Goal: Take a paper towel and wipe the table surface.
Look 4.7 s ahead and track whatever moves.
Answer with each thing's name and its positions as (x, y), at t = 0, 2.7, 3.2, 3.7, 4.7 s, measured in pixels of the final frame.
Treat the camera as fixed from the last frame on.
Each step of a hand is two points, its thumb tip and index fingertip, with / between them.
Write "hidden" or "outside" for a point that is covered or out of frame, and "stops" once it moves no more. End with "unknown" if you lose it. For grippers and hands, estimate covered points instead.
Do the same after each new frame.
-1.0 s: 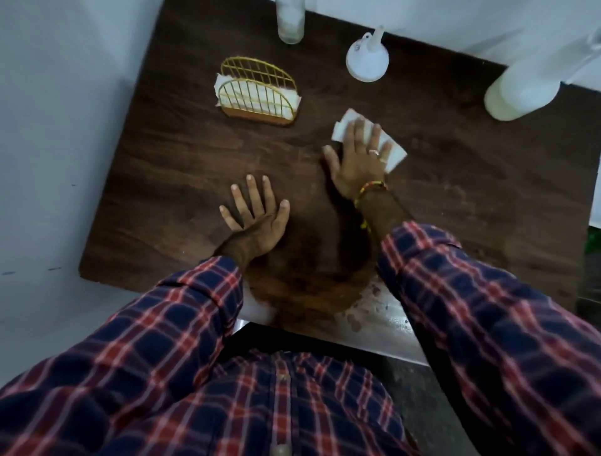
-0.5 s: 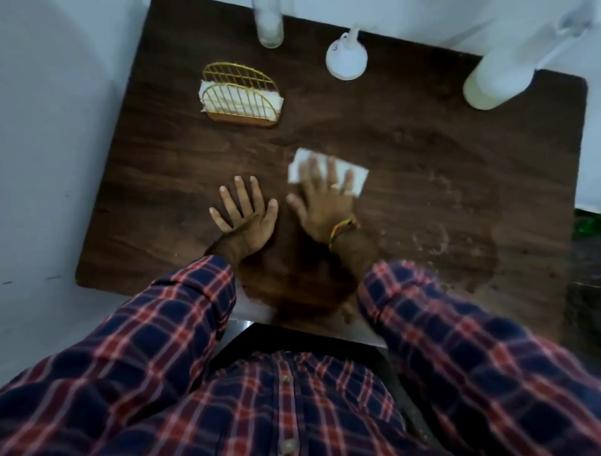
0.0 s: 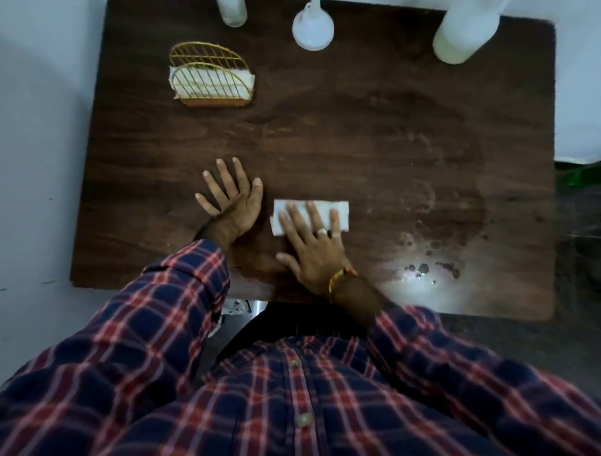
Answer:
white folded paper towel: (310, 217) hidden (446, 157) (430, 191) (274, 243)

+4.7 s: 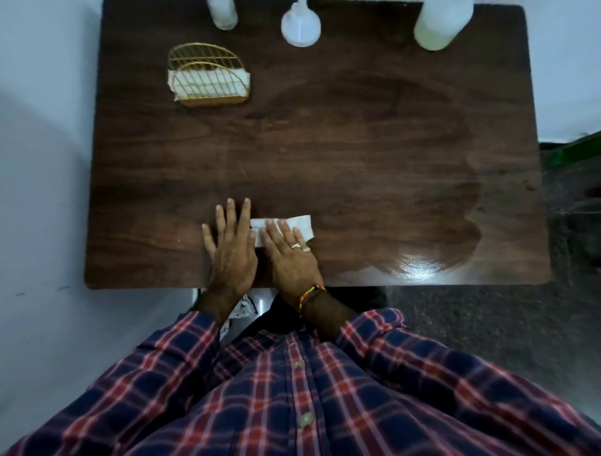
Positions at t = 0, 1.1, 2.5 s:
white folded paper towel: (281, 231) (360, 236) (565, 148)
left hand: (249, 230)/(243, 201) (324, 222)/(309, 193) (533, 138)/(520, 109)
right hand: (275, 257)/(268, 235) (357, 238)/(357, 237) (561, 149)/(570, 151)

